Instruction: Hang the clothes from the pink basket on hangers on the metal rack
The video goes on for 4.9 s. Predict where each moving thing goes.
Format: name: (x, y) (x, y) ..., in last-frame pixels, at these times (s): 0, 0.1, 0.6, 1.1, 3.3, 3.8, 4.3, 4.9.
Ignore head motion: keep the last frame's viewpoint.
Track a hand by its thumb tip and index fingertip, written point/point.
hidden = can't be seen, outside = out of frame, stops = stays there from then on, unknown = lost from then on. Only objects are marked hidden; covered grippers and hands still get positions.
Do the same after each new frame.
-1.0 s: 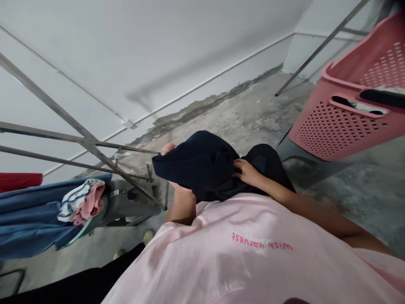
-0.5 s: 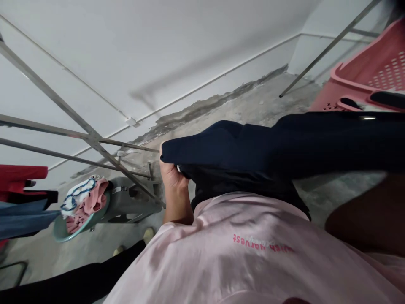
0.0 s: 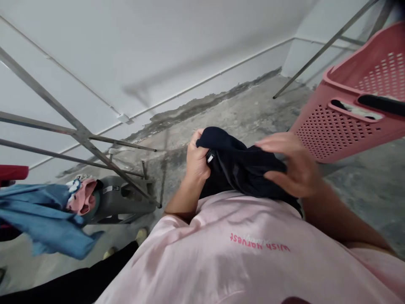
navy blazer: (240, 165) (234, 164) (303, 159) (275, 146) (246, 177) (242, 183) (241, 182) (246, 181)
left hand: (216, 135)/(208, 139) (221, 133)/(214, 138) (246, 155)/(242, 151) unknown
right hand: (249, 178)/(248, 147) (244, 175)/(243, 144) (363, 134)/(353, 133) (383, 113)/(363, 111) (258, 145)/(252, 148) outside unknown

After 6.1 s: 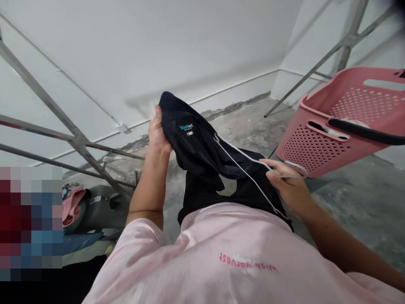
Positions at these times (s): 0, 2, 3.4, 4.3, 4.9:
navy blazer: (199, 152) (257, 133) (221, 153) (204, 157) (46, 174)
white wire hanger: (247, 169) (229, 89) (209, 89) (208, 91) hidden
left hand: (154, 97)/(172, 103) (236, 183)/(241, 176) (194, 146)/(192, 133) (171, 141)/(174, 125) unknown
right hand: (269, 170)/(262, 161) (218, 81)/(227, 90) (201, 96)/(201, 101) (246, 126)/(244, 129) unknown

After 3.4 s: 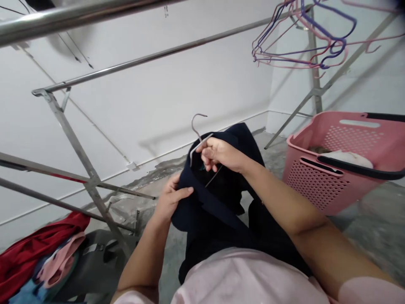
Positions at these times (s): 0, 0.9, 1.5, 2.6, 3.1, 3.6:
navy blazer: (221, 194) (205, 199) (75, 219) (55, 217) outside outside
white wire hanger: (206, 148) (204, 153) outside hidden outside hidden
left hand: (197, 189)/(195, 176) (177, 189)/(180, 174) outside outside (182, 176)/(181, 175) (244, 229)/(244, 230)
right hand: (201, 151)/(201, 152) (246, 163)/(245, 166) unknown

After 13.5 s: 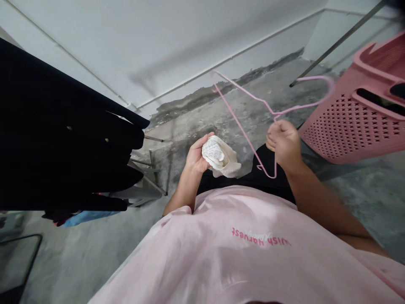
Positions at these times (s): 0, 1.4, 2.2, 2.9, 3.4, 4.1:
pink hanger: hidden (302, 88) (244, 144) (239, 151) (239, 147) (238, 142)
small white garment: (220, 156) (222, 157) (230, 155) (226, 155) (237, 153) (227, 152)
left hand: (208, 135)/(212, 134) (215, 138)/(217, 137) (209, 141)/(205, 133) (198, 136)/(196, 133) (200, 139)/(197, 137) (190, 138)/(191, 135)

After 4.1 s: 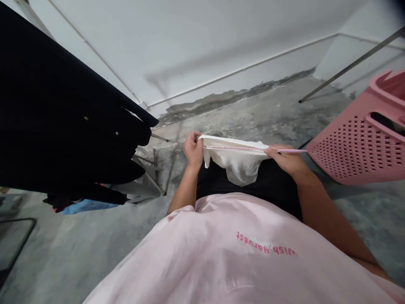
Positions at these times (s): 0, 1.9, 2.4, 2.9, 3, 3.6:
pink hanger: (247, 149) (217, 126) (222, 128) (216, 129) (219, 135) (225, 132)
small white garment: (235, 158) (246, 145) (243, 146) (243, 151) (247, 151) (238, 155)
left hand: (200, 140)/(201, 137) (195, 138)/(198, 135) (195, 138)/(197, 134) (190, 136)/(192, 133) (191, 138)/(194, 135) (196, 138)/(197, 136)
right hand: (264, 150)/(270, 158) (328, 133)/(325, 128) (273, 141)/(286, 134) (317, 134)/(308, 129) (332, 131)/(321, 128) (288, 141)/(283, 138)

